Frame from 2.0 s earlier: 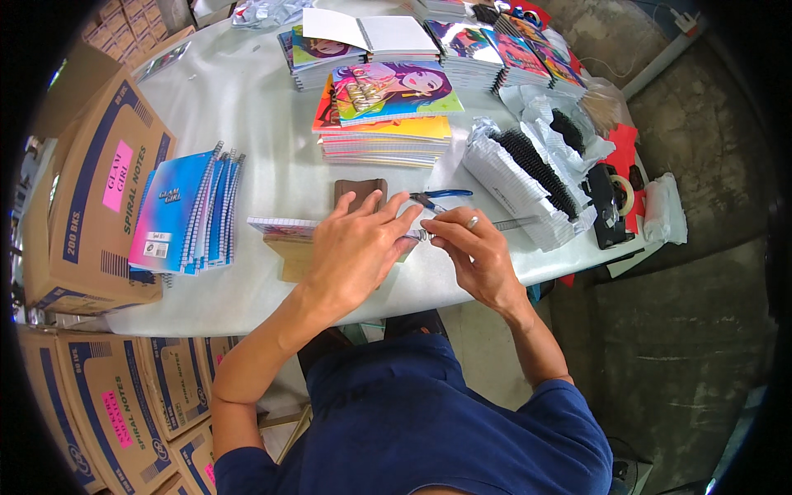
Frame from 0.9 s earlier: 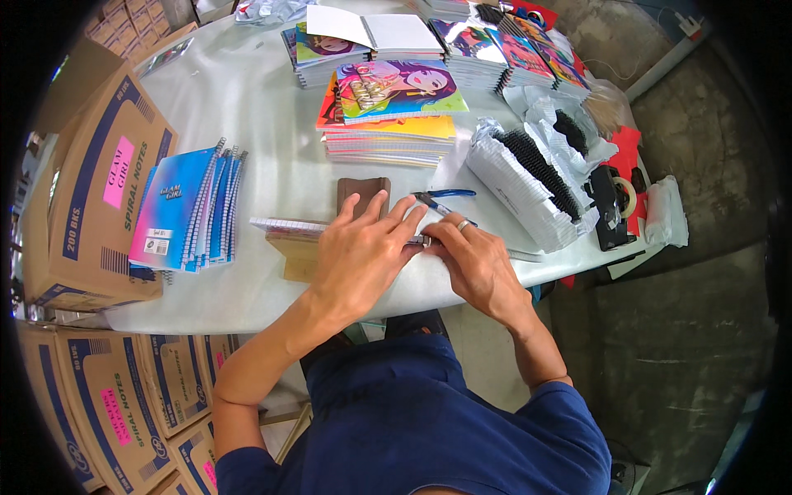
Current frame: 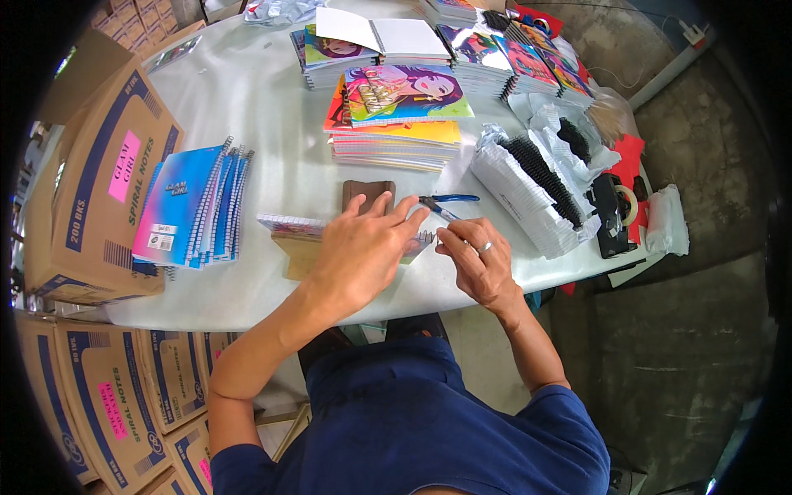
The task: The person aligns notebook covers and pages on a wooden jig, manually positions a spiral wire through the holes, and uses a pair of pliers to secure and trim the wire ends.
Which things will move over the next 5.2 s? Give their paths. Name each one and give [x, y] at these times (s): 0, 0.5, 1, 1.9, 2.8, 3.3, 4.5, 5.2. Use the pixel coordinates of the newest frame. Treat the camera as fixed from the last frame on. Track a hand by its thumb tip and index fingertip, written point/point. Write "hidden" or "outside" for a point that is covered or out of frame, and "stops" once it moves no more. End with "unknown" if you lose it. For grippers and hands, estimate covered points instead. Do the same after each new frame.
colorful Glam Girl notebook with blue back: [316, 230] [314, 230] [322, 231] [376, 237] [351, 233] [345, 235] [348, 227] [275, 169]
black spiral wire: [431, 238] [427, 236] [426, 255] [441, 240] [415, 230] [399, 230] [355, 213] [256, 132]
brown leather pad: [369, 194] [369, 194] [369, 194] [448, 221] [408, 198] [378, 198] [326, 197] [358, 206]
left hand: [405, 243]/[423, 209] [406, 241]/[420, 203] [424, 264]/[427, 217] [400, 249]/[398, 167] [358, 241]/[349, 160] [337, 239]/[324, 159] [303, 222]/[242, 158] [148, 132]/[182, 96]
right hand: [441, 245]/[441, 234] [441, 252]/[440, 233] [434, 249]/[434, 249] [476, 214]/[436, 216] [457, 171]/[412, 187] [416, 164]/[382, 183] [330, 194]/[339, 189] [412, 221]/[405, 184]

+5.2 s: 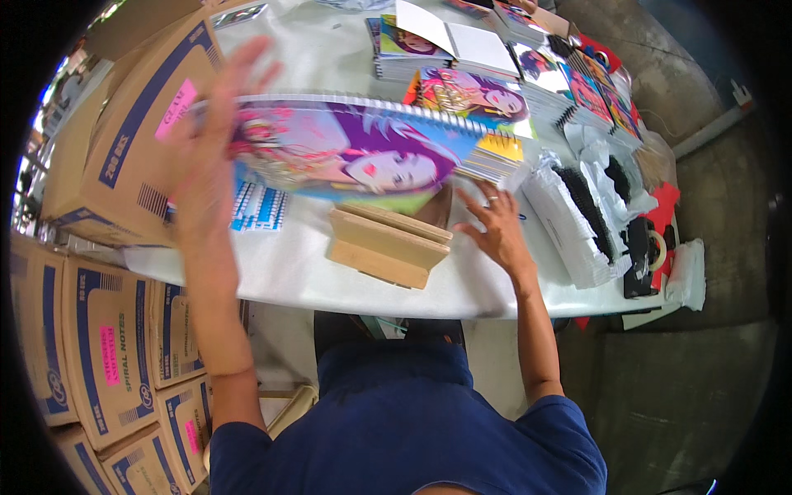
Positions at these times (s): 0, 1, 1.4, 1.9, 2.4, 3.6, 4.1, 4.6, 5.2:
colorful Glam Girl notebook with blue back: [346, 148] [367, 192] [207, 128] [226, 118] [230, 165] [219, 166] stops
colorful Glam Girl notebook with blue back: [473, 97] [473, 97] [473, 97] [473, 97] [476, 101] [443, 198] [396, 226] [395, 226] [360, 214]
black spiral wire: [365, 105] [405, 201] [212, 104] [214, 97] [255, 168] stops
blue-handled pliers: [519, 217] [446, 265] [489, 214] [497, 223] stops
left hand: [227, 74]/[265, 49] [367, 224]/[399, 180] [181, 159]/[169, 119] [178, 113]/[187, 92] [215, 157]/[225, 131] [387, 176]/[407, 126] [329, 234]/[319, 173] [297, 192]/[262, 146] [465, 247]/[484, 207]
right hand: [459, 227]/[460, 189] [453, 274]/[437, 255] [478, 218]/[490, 184] [289, 122]/[259, 99] [505, 107]/[530, 112] [478, 244]/[505, 217] [490, 237]/[480, 205] [563, 165]/[566, 166] [493, 242]/[495, 226]

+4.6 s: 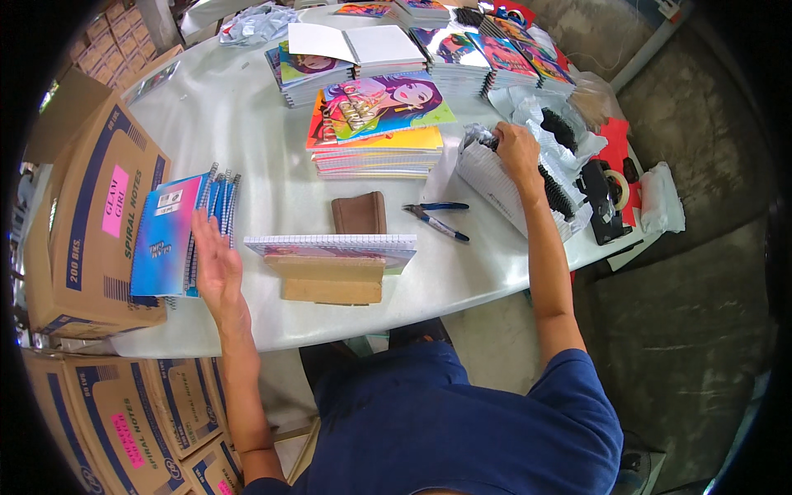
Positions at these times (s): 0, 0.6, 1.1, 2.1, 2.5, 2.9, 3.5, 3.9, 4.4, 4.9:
colorful Glam Girl notebook with blue back: [332, 249] [301, 246] [300, 249] [316, 232] [312, 231] [311, 232] [357, 246] [357, 247] [340, 248] [338, 248]
black spiral wire: hidden [439, 227] [451, 255] [457, 243] [456, 238] [454, 238] [423, 242] [438, 246] [406, 235] [397, 232]
brown leather pad: [359, 214] [359, 214] [359, 214] [359, 214] [435, 226] [415, 232] [407, 231] [388, 234] [366, 225] [351, 221]
left hand: [232, 246]/[195, 212] [403, 249]/[410, 206] [402, 264]/[407, 219] [429, 265]/[428, 198] [411, 251]/[400, 173] [402, 250]/[390, 172] [369, 254]/[362, 177] [366, 258]/[363, 183] [336, 259]/[329, 183] [314, 254]/[303, 176]
right hand: [495, 136]/[499, 136] [429, 237]/[425, 221] [433, 269]/[421, 250] [393, 228]/[372, 211] [473, 211]/[451, 205] [436, 224]/[428, 212] [445, 205]/[418, 212] [415, 235]/[407, 222] [372, 233]/[364, 223] [354, 219]/[362, 228]

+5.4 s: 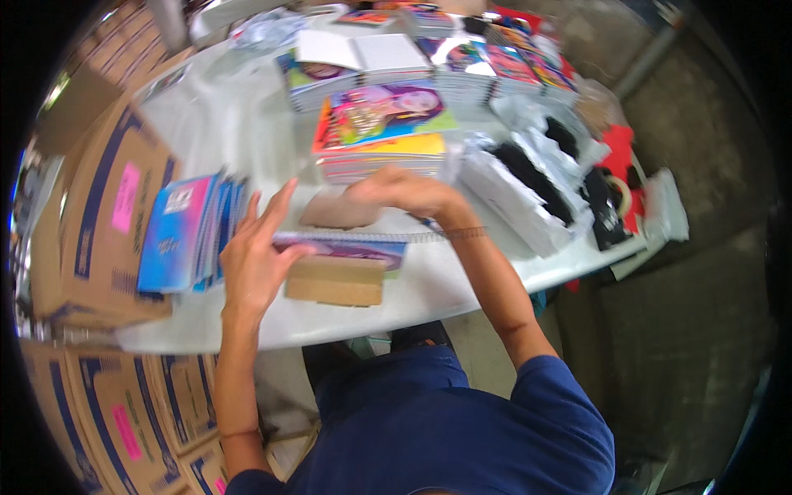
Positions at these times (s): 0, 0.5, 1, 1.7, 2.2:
black spiral wire: [381, 236] [362, 233] [356, 235] [357, 226] [323, 232]
brown leather pad: [338, 210] [343, 196] [316, 213] [336, 208] [294, 183]
left hand: [306, 255]/[288, 182] [300, 243]/[248, 190] [295, 237]/[239, 190] [288, 241]/[291, 194] [263, 231]/[266, 195]
right hand: [349, 190]/[339, 209] [368, 147]/[339, 173] [317, 197]/[321, 202] [338, 221]/[350, 206] [310, 210]/[299, 157]

